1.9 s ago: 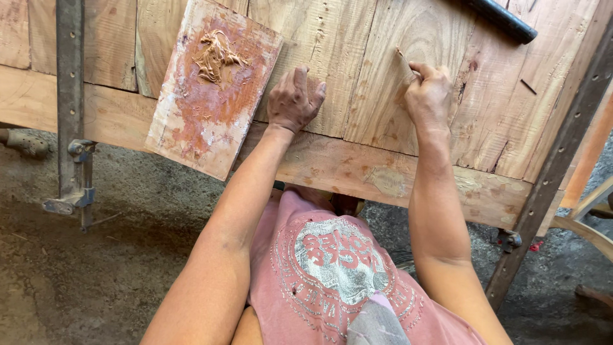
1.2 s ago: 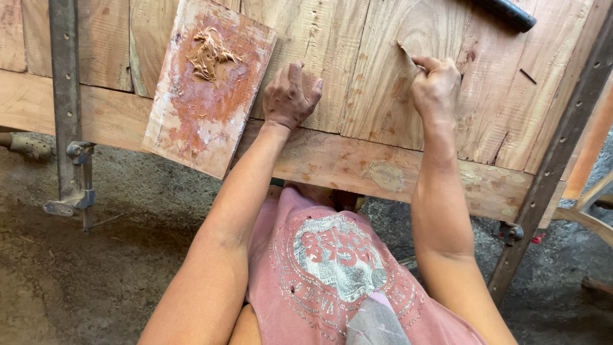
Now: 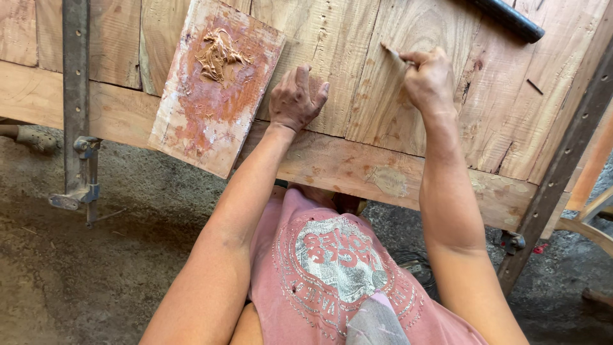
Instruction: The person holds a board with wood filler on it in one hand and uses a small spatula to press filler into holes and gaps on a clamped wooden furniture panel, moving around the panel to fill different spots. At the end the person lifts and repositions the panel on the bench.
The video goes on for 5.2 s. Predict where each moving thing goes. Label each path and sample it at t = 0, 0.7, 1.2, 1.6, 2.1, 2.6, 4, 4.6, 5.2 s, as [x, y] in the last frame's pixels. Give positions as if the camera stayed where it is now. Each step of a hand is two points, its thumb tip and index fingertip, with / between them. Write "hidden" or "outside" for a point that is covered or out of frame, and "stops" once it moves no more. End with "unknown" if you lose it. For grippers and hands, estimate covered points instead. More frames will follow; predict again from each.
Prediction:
wooden board with wood filler: [217, 86] [217, 86] [217, 86] [217, 86] [217, 86] [217, 86] [167, 115] [128, 133] [132, 161]
small metal spatula: [396, 55] [391, 56] [395, 37] [377, 58] [419, 202] [388, 195] [343, 116] [345, 120] [313, 120]
left hand: [329, 79]/[309, 62] [328, 79]/[308, 62] [330, 79]/[310, 62] [331, 75]/[310, 62] [262, 137]/[254, 120] [239, 156]/[247, 161] [146, 171]/[147, 159] [115, 194]/[114, 177] [128, 213]/[123, 196]
right hand: [410, 65]/[401, 55] [400, 62]/[395, 52] [408, 45]/[399, 35] [390, 60]/[380, 55] [422, 219]/[425, 207] [392, 213]/[394, 201] [353, 129]/[345, 118] [352, 130]/[345, 118] [326, 131]/[318, 121]

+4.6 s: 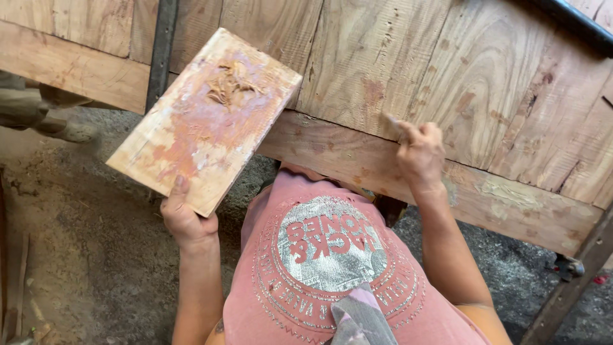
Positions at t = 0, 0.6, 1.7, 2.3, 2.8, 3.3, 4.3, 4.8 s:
wooden board with wood filler: [206, 122] [207, 147] [325, 129] [330, 130] [330, 138] [317, 152] [398, 200] [407, 187]
small metal spatula: [397, 126] [363, 123] [502, 136] [411, 145] [415, 155] [491, 241] [501, 241] [492, 232]
left hand: [181, 177]/[179, 161] [191, 195]/[185, 180] [262, 162]/[264, 144] [270, 163]/[271, 147] [269, 175]/[267, 155] [256, 181]/[260, 153] [329, 215]/[327, 194] [345, 200]/[347, 178]
right hand: [403, 136]/[397, 124] [374, 135]/[367, 125] [500, 149]/[504, 142] [424, 161]/[423, 152] [426, 172]/[426, 163] [473, 253]/[500, 249] [490, 255]/[509, 248] [473, 246]/[496, 239]

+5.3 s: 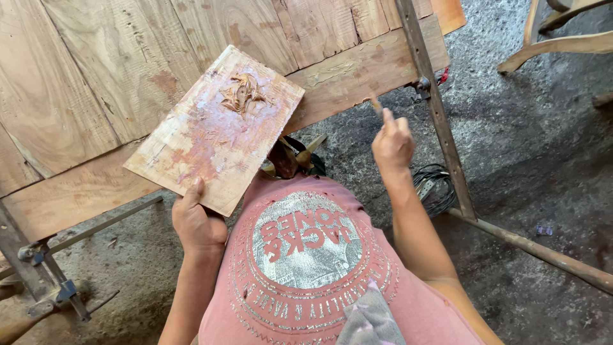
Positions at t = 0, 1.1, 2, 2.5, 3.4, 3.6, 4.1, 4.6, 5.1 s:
small metal spatula: [379, 109] [376, 65] [374, 63] [365, 64] [378, 67] [371, 69] [375, 72] [393, 65] [389, 61]
right hand: [384, 127]/[384, 111] [383, 76]/[380, 64] [383, 71]/[379, 60] [374, 73]/[370, 64] [385, 73]/[379, 65] [380, 79]/[378, 68] [384, 79]/[380, 68] [397, 76]/[399, 64] [394, 74]/[396, 62]

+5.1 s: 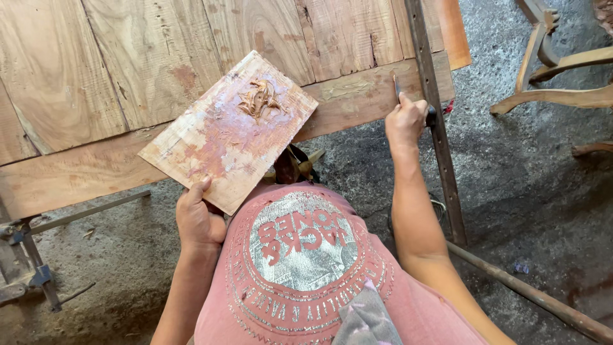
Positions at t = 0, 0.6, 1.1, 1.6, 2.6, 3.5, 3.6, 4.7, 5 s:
wooden board with wood filler: [232, 131] [229, 132] [230, 131] [231, 130] [236, 136] [265, 124] [275, 126] [361, 157] [382, 117]
small metal spatula: [397, 89] [397, 93] [395, 94] [390, 88] [336, 140] [450, 260] [468, 255] outside outside
left hand: [205, 179]/[206, 167] [204, 179]/[203, 166] [203, 179]/[202, 167] [204, 178]/[204, 165] [222, 182]/[221, 171] [234, 168]/[233, 148] [247, 176]/[245, 156] [377, 203]/[354, 189] [404, 158]/[379, 150]
right hand: [401, 102]/[404, 90] [398, 110]/[401, 97] [397, 104]/[397, 94] [397, 98]/[397, 90] [349, 152]/[345, 141] [450, 281]/[455, 270] [471, 274]/[475, 262] outside outside

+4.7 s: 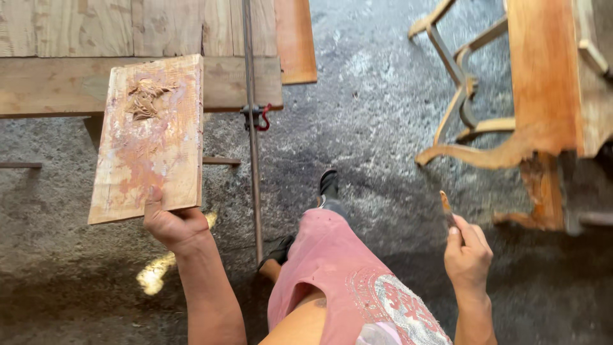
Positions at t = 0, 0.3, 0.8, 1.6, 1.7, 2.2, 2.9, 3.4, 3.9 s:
wooden board with wood filler: [150, 139] [169, 100] [257, 64] [279, 132] [279, 145] [260, 137] [259, 160] [263, 160] [267, 147]
small metal spatula: [448, 210] [460, 157] [447, 63] outside outside [293, 36] [276, 65] stops
left hand: [151, 190]/[146, 175] [183, 146]/[175, 137] [266, 116]/[244, 104] [339, 152]/[298, 171] [336, 161]/[298, 182] [311, 156]/[287, 173] [314, 173]/[290, 193] [318, 174]/[296, 192] [319, 164]/[293, 183]
right hand: [455, 226]/[454, 213] [469, 169]/[467, 157] [459, 76]/[456, 64] outside outside [307, 22]/[297, 27] [284, 36]/[274, 50] [284, 33]/[273, 46] [287, 37]/[275, 49]

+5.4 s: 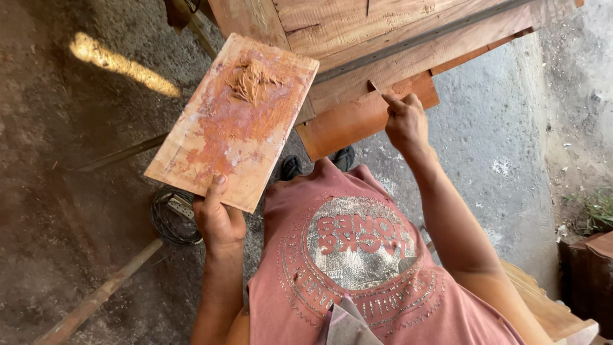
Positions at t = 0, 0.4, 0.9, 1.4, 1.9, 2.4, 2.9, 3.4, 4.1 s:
wooden board with wood filler: [235, 122] [235, 120] [237, 120] [239, 119] [239, 118] [239, 119] [231, 121] [168, 129] [237, 170]
small metal spatula: [378, 91] [388, 87] [379, 75] [377, 81] [375, 79] [356, 91] [331, 101] [319, 118] [298, 50]
left hand: [221, 179]/[208, 157] [221, 179]/[209, 158] [227, 181]/[212, 158] [228, 179]/[216, 158] [228, 178]/[216, 157] [230, 180]/[215, 159] [219, 185]/[209, 161] [179, 215]/[154, 184] [281, 228]/[254, 221]
right hand: [396, 105]/[387, 93] [400, 105]/[391, 93] [395, 94]/[383, 80] [396, 89]/[387, 80] [395, 89]/[385, 79] [372, 104]/[364, 94] [348, 110]/[337, 102] [342, 120]/[327, 114] [312, 35]/[300, 42]

